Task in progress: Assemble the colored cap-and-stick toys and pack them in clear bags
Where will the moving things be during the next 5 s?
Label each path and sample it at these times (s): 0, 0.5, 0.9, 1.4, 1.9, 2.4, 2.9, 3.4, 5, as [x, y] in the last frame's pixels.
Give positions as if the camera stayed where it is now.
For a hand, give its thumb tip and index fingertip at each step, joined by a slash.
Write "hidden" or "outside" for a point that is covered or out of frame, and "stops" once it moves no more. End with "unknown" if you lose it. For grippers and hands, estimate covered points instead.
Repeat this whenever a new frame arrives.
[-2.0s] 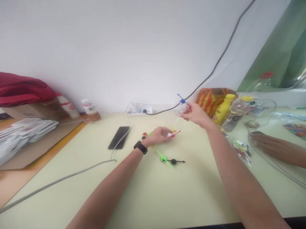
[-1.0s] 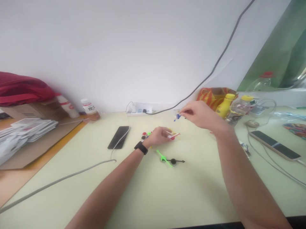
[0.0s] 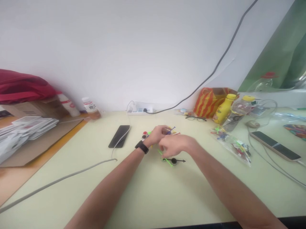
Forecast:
green cap-and-stick toy: [165, 159] [163, 143] [179, 112] [174, 126] [174, 128] [174, 128] [174, 128] [174, 130] [176, 133]
black cap-and-stick toy: [174, 160] [174, 160] [174, 160] [174, 160] [174, 160] [174, 160] [174, 160] [174, 160] [176, 110]
right hand: [167, 158]/[169, 156] [164, 139]/[166, 142] [181, 110]/[186, 115] [174, 120]/[180, 126] [177, 123]/[177, 126] [179, 125]/[177, 126] [180, 121]/[177, 121] [179, 119]/[175, 120] [182, 109]/[182, 109]

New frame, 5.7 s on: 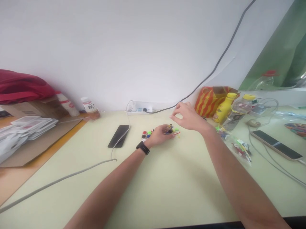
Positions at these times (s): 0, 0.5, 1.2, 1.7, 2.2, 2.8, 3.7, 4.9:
black cap-and-stick toy: [172, 124] [170, 132] hidden hidden hidden hidden hidden hidden
clear zip bag of toys: [174, 136] [174, 137] [173, 150] [169, 161] [171, 161] [174, 165] [172, 164] [168, 162]
right hand: [171, 117]/[173, 121] [188, 101]/[183, 100] [179, 139]/[178, 144] [173, 145]/[174, 150] [172, 142]/[172, 142] [173, 143]/[174, 143] [173, 143]/[174, 145] [173, 145]/[171, 143]

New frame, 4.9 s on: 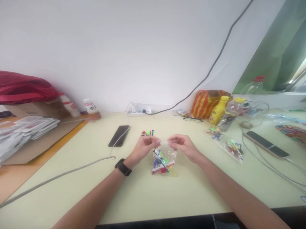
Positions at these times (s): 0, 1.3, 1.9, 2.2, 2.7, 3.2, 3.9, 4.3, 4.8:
right hand: [169, 143]/[168, 142] [167, 143]/[166, 142] [170, 142]/[172, 145] [172, 140]/[172, 143] [167, 144]/[167, 148] [169, 144]/[169, 146] [169, 144]/[168, 143] [172, 142]/[168, 140] [171, 141]/[168, 140]

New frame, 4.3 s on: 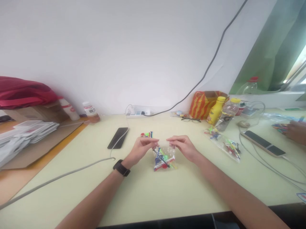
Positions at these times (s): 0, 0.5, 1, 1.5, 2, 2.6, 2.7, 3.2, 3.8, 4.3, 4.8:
clear zip bag of toys: [164, 158] [163, 156] [163, 157] [162, 155] [162, 153] [164, 155] [164, 157] [165, 161] [169, 161] [186, 129] [192, 130]
left hand: [157, 144]/[159, 142] [157, 143]/[159, 142] [158, 144]/[158, 143] [157, 143]/[158, 141] [157, 142]/[157, 142] [160, 145]/[161, 142] [161, 145]/[162, 146] [163, 149]/[162, 151] [164, 149]/[159, 153] [151, 137]/[151, 139] [152, 141]/[149, 132]
right hand: [170, 143]/[167, 141] [169, 142]/[166, 141] [169, 143]/[167, 141] [170, 143]/[168, 141] [169, 142]/[168, 142] [167, 145]/[166, 143] [166, 146]/[165, 147] [165, 149]/[168, 152] [169, 148]/[171, 149] [188, 127]/[188, 129] [192, 137]/[188, 135]

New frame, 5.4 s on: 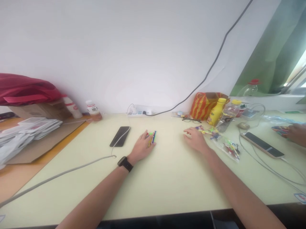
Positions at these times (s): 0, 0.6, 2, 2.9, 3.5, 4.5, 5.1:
bunch of colored caps and sticks: [151, 137] [166, 150] [165, 146] [163, 143] [162, 137] stops
white cap: hidden hidden [153, 147] [153, 147] [161, 147] [162, 147] [164, 147]
left hand: [155, 143]/[155, 134] [164, 153]/[168, 145] [161, 149]/[161, 138] [161, 144]/[161, 142] [167, 151]/[164, 147] [166, 146]/[171, 146] [166, 149]/[171, 143]
right hand: [185, 136]/[184, 133] [169, 151]/[165, 141] [176, 141]/[175, 142] [168, 155]/[165, 153] [172, 140]/[169, 142] [167, 148]/[165, 149] [167, 147]/[167, 147]

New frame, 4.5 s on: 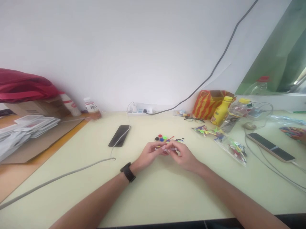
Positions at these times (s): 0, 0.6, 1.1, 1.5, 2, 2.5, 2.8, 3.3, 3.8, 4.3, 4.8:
white stick: [171, 149] [171, 148] [169, 149] [169, 148] [168, 146] [168, 148] [168, 148] [167, 149] [167, 145] [168, 149] [168, 148]
left hand: [168, 148]/[173, 148] [168, 150]/[173, 144] [167, 151]/[171, 143] [168, 153]/[173, 145] [165, 150]/[170, 144] [165, 151]/[169, 149] [168, 152]/[171, 148] [165, 147]/[166, 143] stops
right hand: [169, 149]/[167, 151] [169, 149]/[169, 149] [169, 150]/[173, 150] [169, 151]/[173, 152] [171, 146]/[171, 148] [170, 146]/[170, 147] [171, 144]/[170, 144] [174, 142]/[172, 129] [174, 141]/[176, 145] [170, 146]/[170, 143] [173, 143]/[173, 134]

